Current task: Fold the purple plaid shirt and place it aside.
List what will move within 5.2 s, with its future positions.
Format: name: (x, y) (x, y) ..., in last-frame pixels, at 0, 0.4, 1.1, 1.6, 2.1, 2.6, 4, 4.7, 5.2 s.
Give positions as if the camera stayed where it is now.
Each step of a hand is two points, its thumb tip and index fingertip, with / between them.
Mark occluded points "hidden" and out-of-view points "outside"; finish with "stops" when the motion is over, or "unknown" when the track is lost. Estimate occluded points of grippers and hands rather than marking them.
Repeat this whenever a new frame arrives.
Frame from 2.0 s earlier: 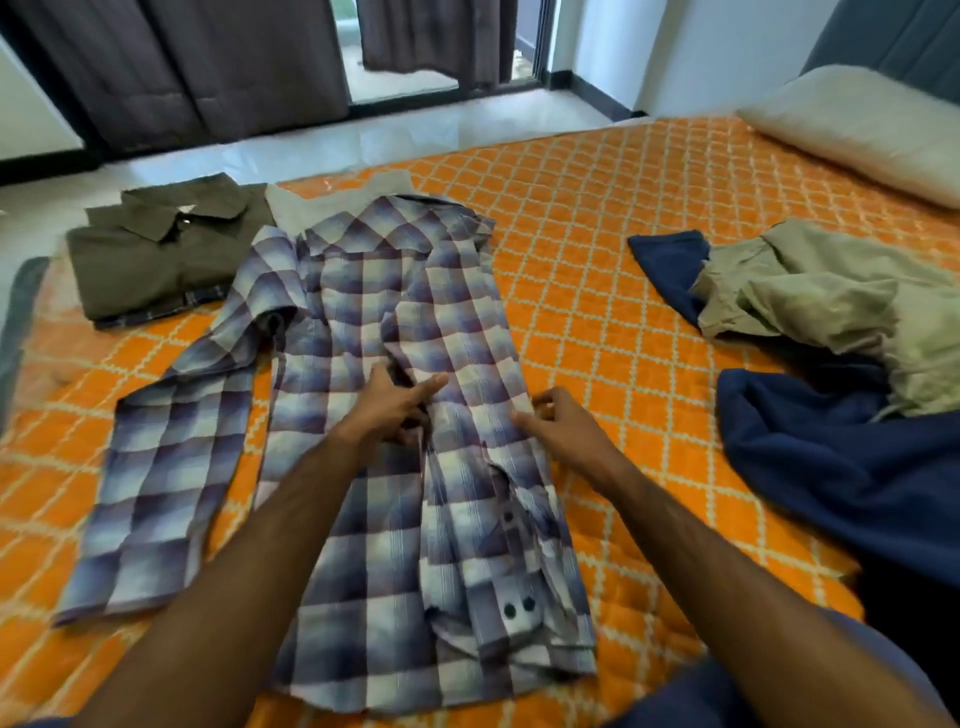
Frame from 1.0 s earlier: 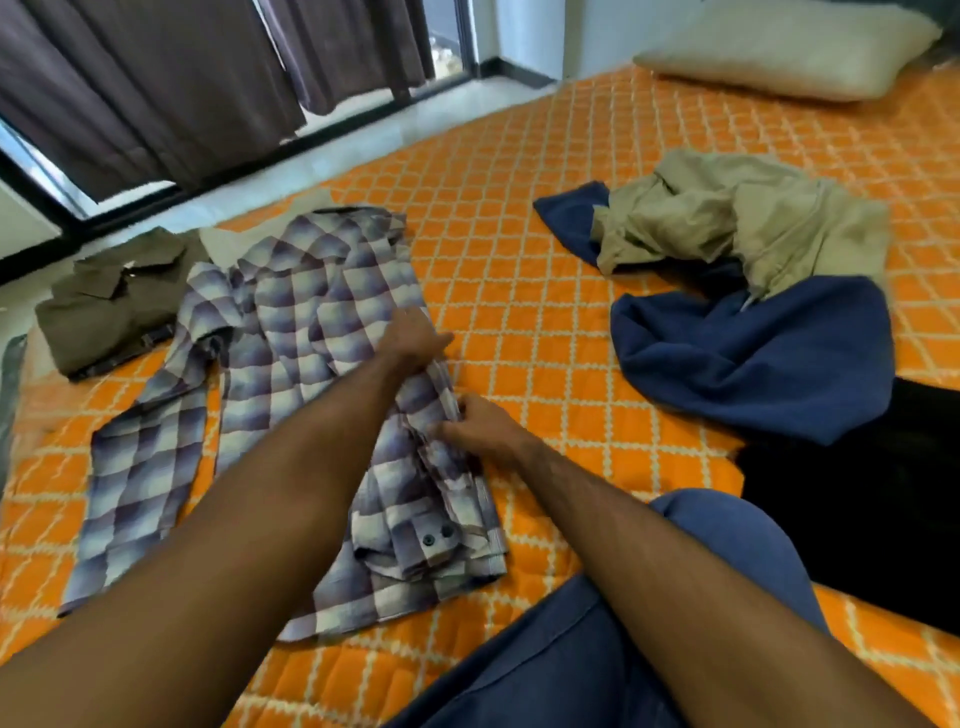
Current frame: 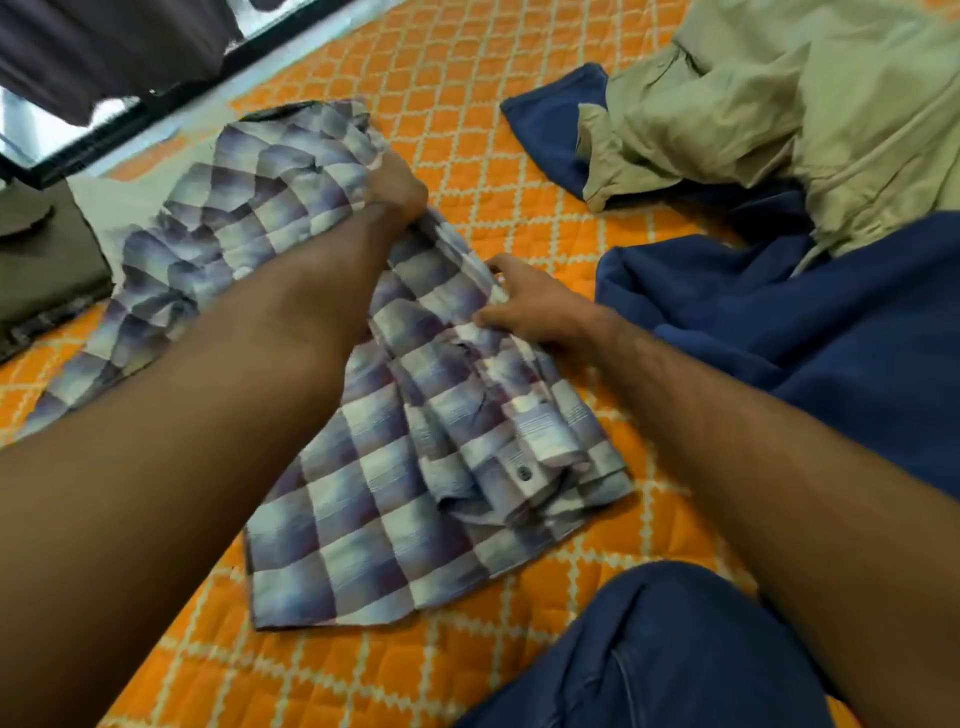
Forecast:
purple plaid shirt: (382, 353) (369, 350) (345, 329) (321, 340) (314, 341) (342, 344) (389, 313) (370, 323) (356, 313)
left hand: (407, 183)/(394, 176) (392, 232)/(388, 204) (159, 370)/(144, 350) (100, 385)/(91, 362) (154, 352)/(175, 392) (167, 296)/(176, 292) (314, 229)/(298, 212) (258, 281)/(253, 271) (213, 324)/(229, 314)
right hand: (479, 318)/(481, 284) (484, 305)/(493, 249) (197, 465)/(213, 409) (188, 519)/(206, 429) (241, 500)/(238, 465) (242, 500)/(239, 438) (433, 441)/(416, 400) (305, 442)/(300, 405) (250, 330)/(272, 341)

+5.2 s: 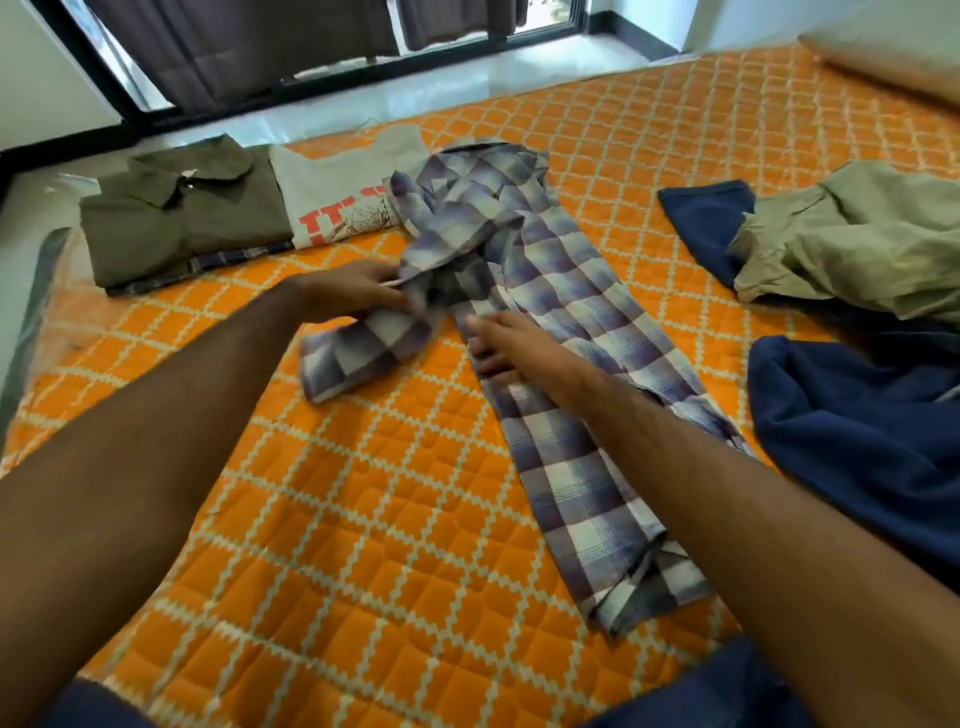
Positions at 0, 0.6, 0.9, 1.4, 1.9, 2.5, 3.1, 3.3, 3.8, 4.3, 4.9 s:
purple plaid shirt: (547, 330) (548, 341) (533, 331) (513, 312) (516, 316) (522, 319) (532, 319) (530, 314) (547, 330) (560, 331) (555, 348)
left hand: (425, 306)/(422, 299) (439, 266)/(454, 287) (440, 241)/(421, 233) (423, 197)/(428, 187) (469, 216)/(466, 226) (474, 230)/(493, 228) (482, 211)/(482, 216) (500, 245)/(518, 257) (512, 261)/(508, 249) (505, 242)/(498, 245) (494, 288)/(491, 284)
right hand: (468, 320)/(465, 333) (557, 362)/(530, 395) (524, 350)/(539, 389) (493, 237)/(497, 229) (500, 253)/(514, 265) (520, 233)/(512, 242) (517, 278)/(496, 277) (531, 268)/(519, 263) (530, 319)/(527, 312) (525, 351)/(529, 355) (556, 422)/(558, 414)

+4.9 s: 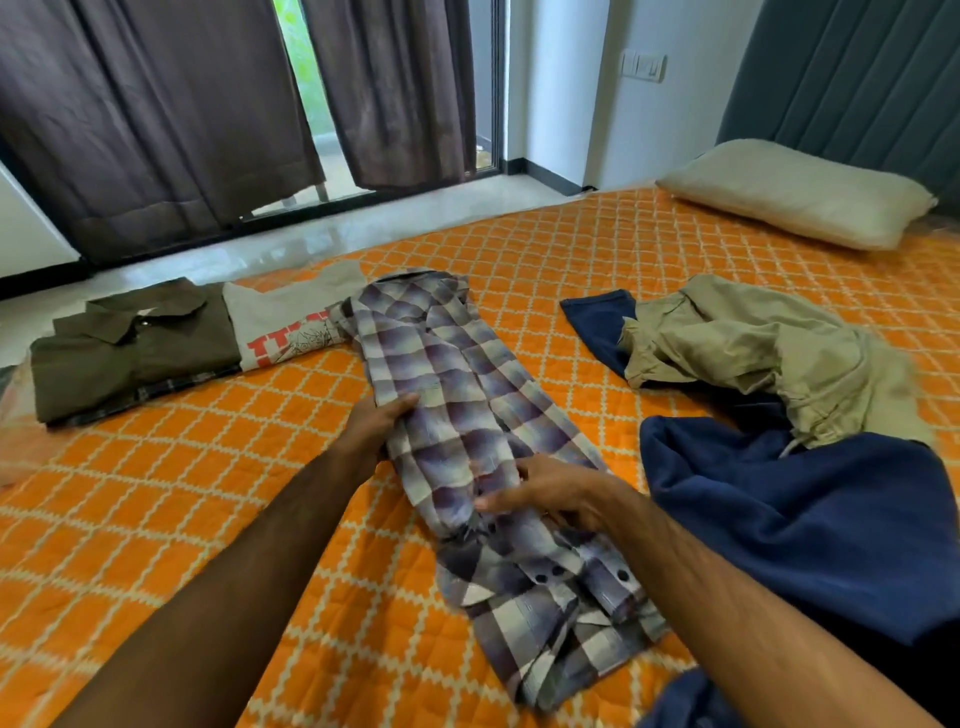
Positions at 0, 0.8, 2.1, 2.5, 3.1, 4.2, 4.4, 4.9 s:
purple plaid shirt: (473, 443) (486, 447) (477, 439) (480, 451) (446, 491) (436, 518) (435, 517) (425, 495)
left hand: (418, 395)/(417, 391) (436, 492)/(400, 463) (418, 427)/(385, 425) (543, 617)/(516, 585) (425, 685)/(413, 636) outside/(444, 705) outside/(446, 685) (426, 678)/(420, 678)
right hand: (471, 509)/(478, 502) (550, 550)/(556, 522) (544, 423)/(573, 421) (602, 533)/(616, 533) (560, 627)/(573, 596) (562, 723)/(506, 689) (555, 716)/(509, 692) (537, 660)/(541, 662)

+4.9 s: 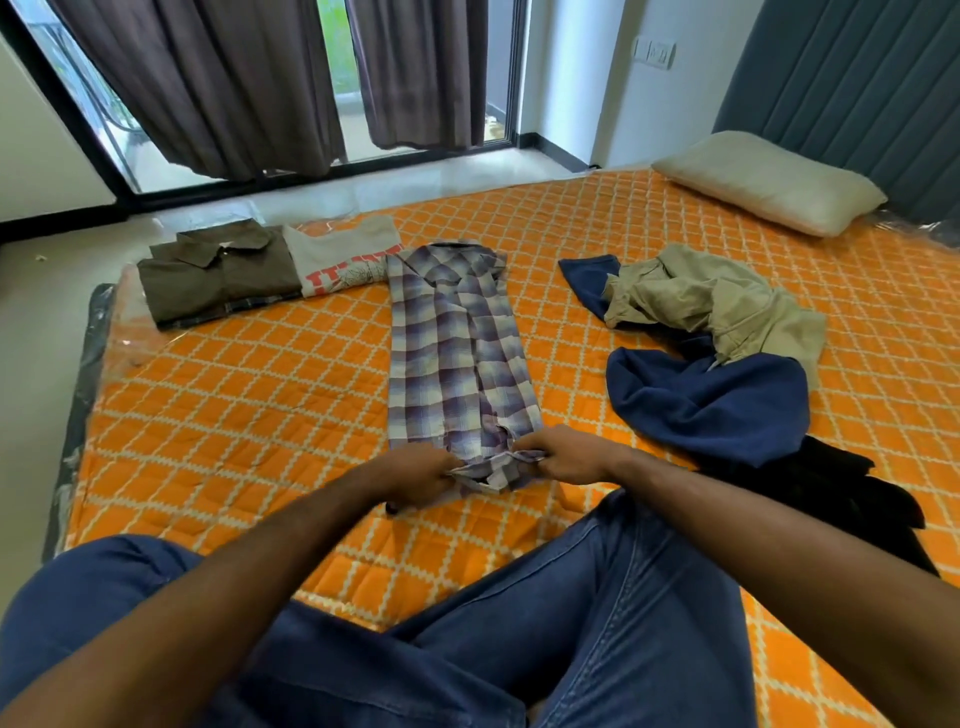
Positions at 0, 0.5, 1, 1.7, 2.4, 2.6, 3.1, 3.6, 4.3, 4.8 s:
purple plaid shirt: (458, 368) (462, 377) (459, 370) (455, 366) (455, 363) (453, 367) (453, 426) (453, 388) stops
left hand: (454, 478)/(449, 482) (456, 430)/(445, 438) (446, 356)/(440, 363) (457, 429)/(454, 392) (418, 458)/(451, 409) (413, 462)/(450, 428) (402, 477)/(397, 479) (398, 342)/(384, 336) (389, 351)/(378, 336) (419, 389)/(395, 376)
right hand: (525, 467)/(527, 471) (518, 418)/(506, 420) (506, 366)/(497, 357) (461, 429)/(472, 384) (479, 463)/(465, 411) (485, 467)/(459, 428) (529, 471)/(510, 469) (491, 334)/(485, 327) (418, 398)/(435, 353) (426, 391)/(438, 356)

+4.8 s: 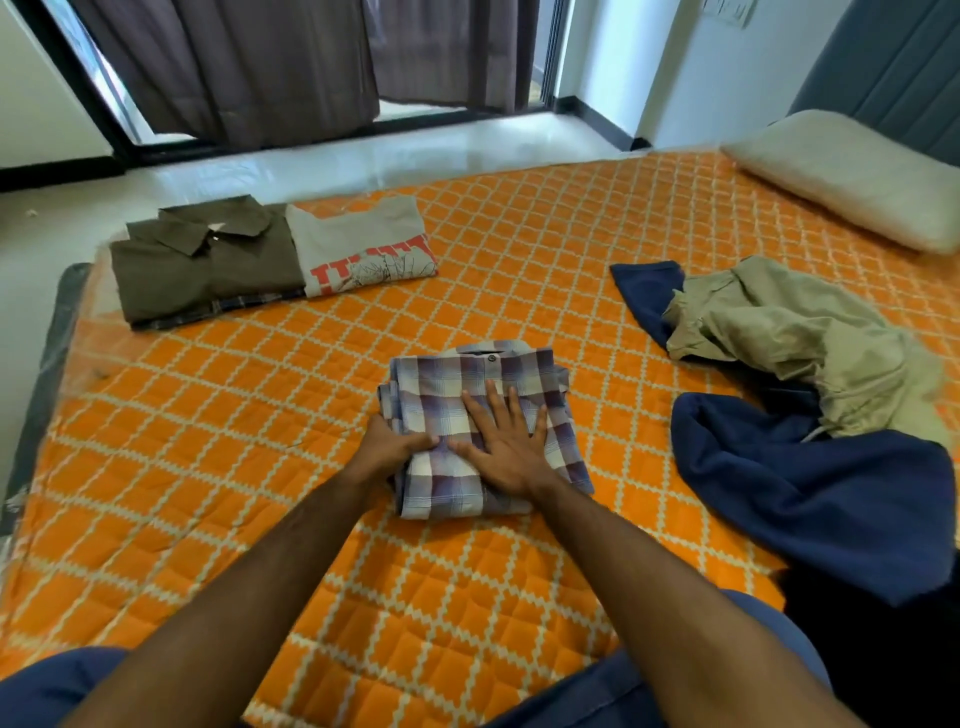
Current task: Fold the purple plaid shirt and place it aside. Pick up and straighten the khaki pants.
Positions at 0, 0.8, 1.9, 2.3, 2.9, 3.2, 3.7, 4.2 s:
purple plaid shirt: (480, 432) (452, 497) (452, 480) (296, 323) (178, 208) (187, 224) (206, 246) (201, 231)
left hand: (442, 437)/(413, 411) (526, 468)/(531, 461) (395, 434)/(398, 433) (238, 292)/(239, 293) (123, 194)/(121, 198) (160, 225)/(126, 187) (188, 259)/(167, 233) (278, 292)/(262, 273)
right hand: (451, 438)/(467, 389) (541, 431)/(503, 446) (536, 421)/(525, 426) (378, 261)/(367, 273) (246, 167)/(242, 178) (216, 203)/(228, 169) (215, 241)/(237, 215) (347, 279)/(361, 240)

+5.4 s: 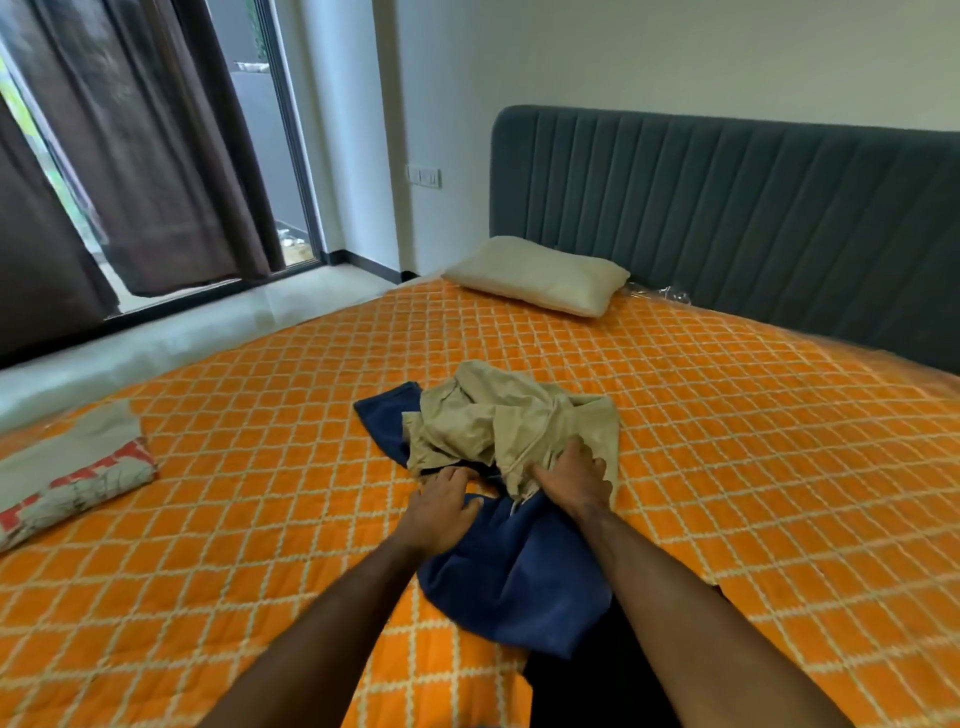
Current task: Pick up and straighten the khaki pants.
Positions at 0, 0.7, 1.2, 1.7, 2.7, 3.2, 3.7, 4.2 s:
khaki pants: (510, 423) (505, 367) (394, 320) (109, 579) (120, 705) (207, 717) (178, 650) (146, 579)
left hand: (479, 497)/(472, 477) (527, 417)/(501, 353) (254, 187)/outside outside outside outside/(13, 725) outside/(14, 617) outside
right hand: (525, 462)/(564, 446) (553, 283)/(539, 292) outside/(233, 32) outside (10, 599)/(25, 594) (73, 627)/(97, 624) outside outside/(10, 332)

